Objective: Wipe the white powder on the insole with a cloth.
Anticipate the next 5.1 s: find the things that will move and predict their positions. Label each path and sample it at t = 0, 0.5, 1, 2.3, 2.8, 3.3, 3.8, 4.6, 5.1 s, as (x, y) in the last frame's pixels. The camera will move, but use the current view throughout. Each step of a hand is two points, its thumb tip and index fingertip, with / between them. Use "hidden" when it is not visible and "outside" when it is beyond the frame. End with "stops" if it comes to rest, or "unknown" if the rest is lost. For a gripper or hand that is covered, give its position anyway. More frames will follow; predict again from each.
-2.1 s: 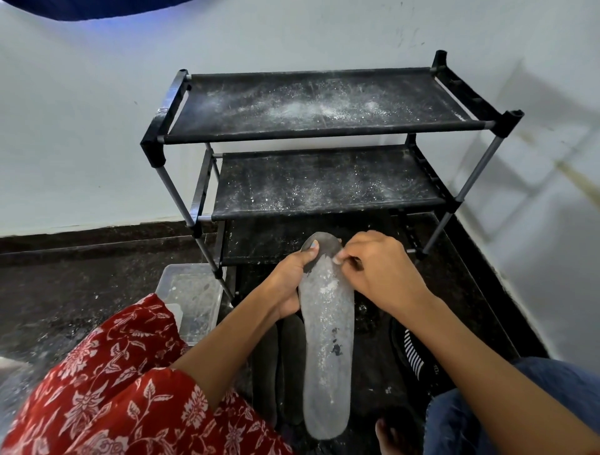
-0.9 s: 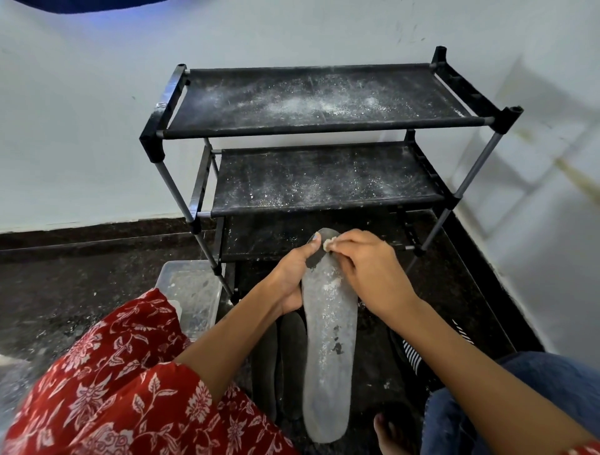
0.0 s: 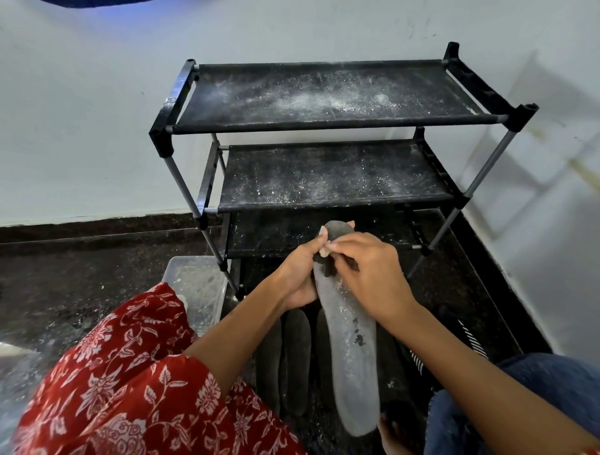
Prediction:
dark grey insole: (349, 326) (342, 323) (341, 322) (340, 303) (330, 305) (335, 303) (331, 301) (343, 306) (345, 307)
small white cloth: (325, 250) (317, 256) (313, 266) (324, 257) (336, 245) (347, 241) (345, 259) (340, 250) (340, 252)
left hand: (325, 228)/(351, 228) (323, 228)/(350, 226) (320, 230)/(348, 226) (325, 232)/(345, 238) (322, 231)/(343, 235) (321, 228)/(342, 230) (329, 231)/(344, 242) (337, 233)/(357, 246) (343, 230)/(361, 251)
right hand: (334, 256)/(325, 246) (327, 267)/(317, 259) (324, 278)/(311, 272) (346, 270)/(326, 260) (351, 254)/(337, 246) (359, 249)/(343, 241) (352, 265)/(343, 260) (351, 258)/(338, 251) (352, 260)/(338, 253)

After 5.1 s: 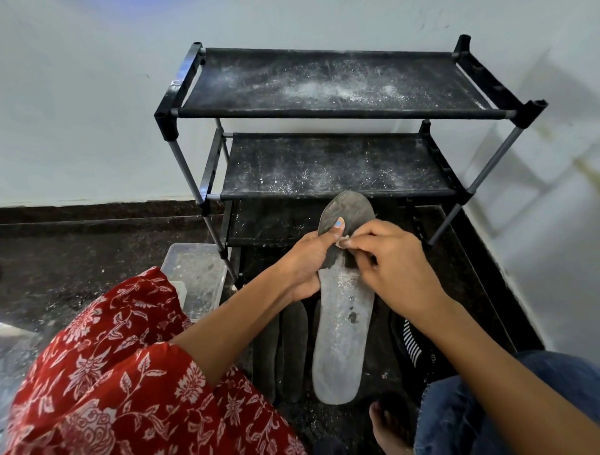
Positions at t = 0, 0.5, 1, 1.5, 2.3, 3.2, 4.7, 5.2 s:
dark grey insole: (345, 296) (363, 298) (345, 336) (344, 328) (347, 324) (345, 305) (335, 305) (335, 300)
small white cloth: (342, 242) (352, 260) (330, 301) (320, 295) (319, 301) (318, 322) (328, 299) (333, 289)
left hand: (346, 220)/(364, 241) (349, 228)/(377, 237) (324, 265)/(353, 274) (328, 262)/(348, 275) (327, 262)/(352, 275) (331, 272)/(349, 278) (324, 265)/(344, 269) (323, 262)/(343, 263)
right hand: (354, 250)/(341, 243) (371, 264)/(352, 254) (341, 313)/(328, 301) (334, 303)/(321, 295) (328, 312)/(318, 297) (323, 330)/(317, 323) (340, 311)/(330, 301) (345, 304)/(333, 294)

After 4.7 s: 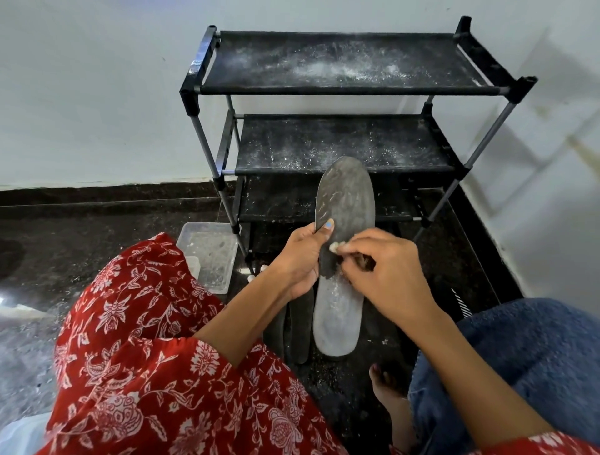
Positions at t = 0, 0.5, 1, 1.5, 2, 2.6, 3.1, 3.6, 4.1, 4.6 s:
dark grey insole: (342, 256) (342, 253) (338, 254) (339, 253) (335, 253) (338, 256) (338, 255) (338, 245) (336, 231) (329, 224)
small white cloth: (337, 248) (340, 240) (332, 267) (348, 251) (344, 255) (353, 231) (355, 228) (345, 238) (340, 264) (341, 262)
left hand: (333, 222)/(349, 225) (331, 220)/(349, 221) (343, 230)/(353, 237) (340, 229)/(352, 233) (338, 227)/(350, 230) (339, 229)/(352, 232) (339, 228)/(352, 233) (339, 221)/(351, 228) (333, 219)/(350, 227) (323, 212)/(342, 220)
right hand: (346, 258)/(338, 249) (351, 252)/(341, 244) (339, 276)/(330, 271) (353, 259)/(345, 255) (348, 261)/(344, 256) (362, 236)/(357, 227) (363, 239)/(354, 227) (351, 247)/(343, 231) (345, 268)/(339, 262) (344, 266)/(341, 262)

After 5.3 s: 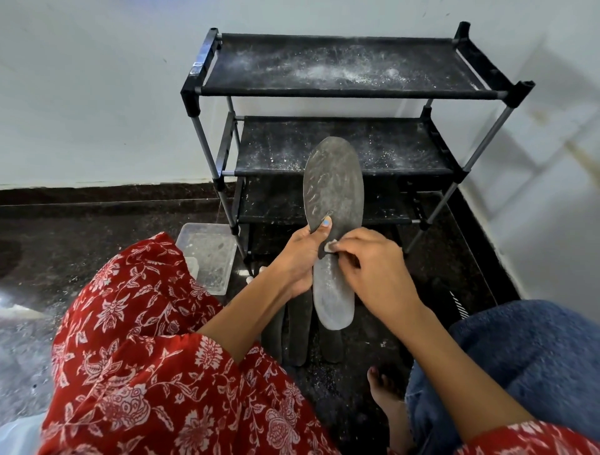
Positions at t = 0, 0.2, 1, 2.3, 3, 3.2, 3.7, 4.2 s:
dark grey insole: (335, 232) (333, 233) (337, 233) (336, 231) (344, 213) (338, 217) (339, 212) (331, 198)
small white cloth: (332, 247) (327, 279) (319, 268) (333, 239) (328, 246) (320, 269) (320, 258) (319, 274)
left hand: (331, 221)/(346, 229) (327, 223)/(340, 230) (332, 223)/(344, 231) (328, 208)/(355, 225) (334, 221)/(352, 225) (330, 223)/(346, 226) (331, 215)/(348, 227) (331, 221)/(349, 227)
right hand: (340, 255)/(331, 247) (333, 280)/(326, 277) (326, 273)/(315, 269) (344, 249)/(337, 237) (341, 256)/(326, 246) (336, 276)/(318, 270) (334, 271)/(319, 258) (334, 285)/(316, 273)

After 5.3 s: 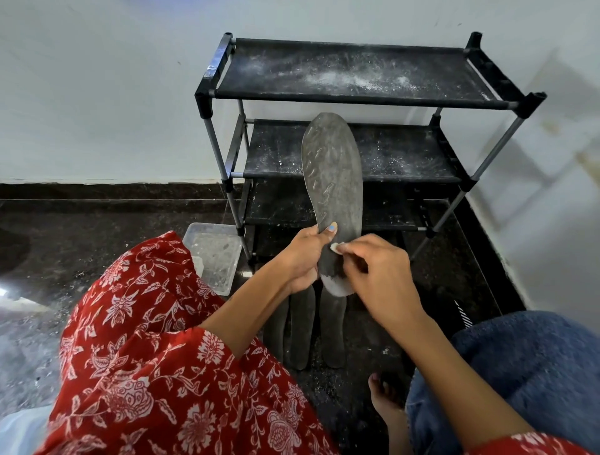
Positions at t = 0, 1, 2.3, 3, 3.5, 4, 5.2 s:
dark grey insole: (337, 204) (337, 200) (326, 187) (320, 178) (325, 183) (326, 187) (329, 199)
small white cloth: (337, 248) (350, 244) (344, 265) (347, 257) (333, 251) (325, 260) (331, 260)
right hand: (346, 260)/(336, 249) (358, 253)/(350, 241) (348, 276)/(342, 267) (351, 265)/(345, 256) (340, 261)/(333, 249) (335, 272)/(326, 263) (342, 269)/(333, 260)

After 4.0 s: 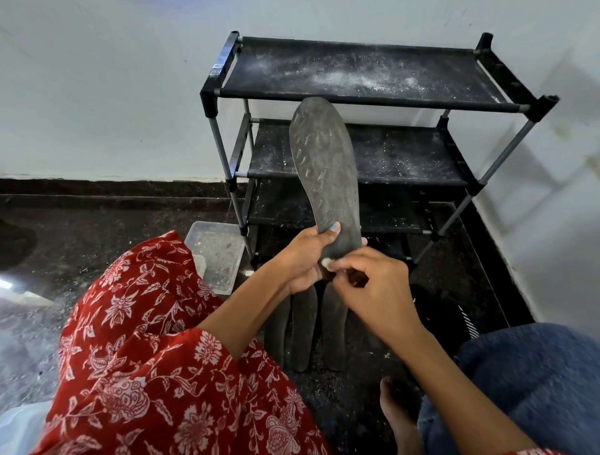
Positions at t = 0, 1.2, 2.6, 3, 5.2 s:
dark grey insole: (330, 189) (333, 201) (331, 242) (346, 285) (360, 304)
small white cloth: (328, 264) (334, 263) (357, 296) (353, 326) (260, 244)
left hand: (339, 226)/(358, 233) (337, 238)/(352, 245) (334, 265)/(344, 270) (343, 290)/(348, 299) (260, 250)/(259, 254)
right hand: (338, 276)/(328, 266) (345, 272)/(336, 263) (362, 292)/(353, 282) (358, 321)/(351, 316) (263, 244)/(263, 240)

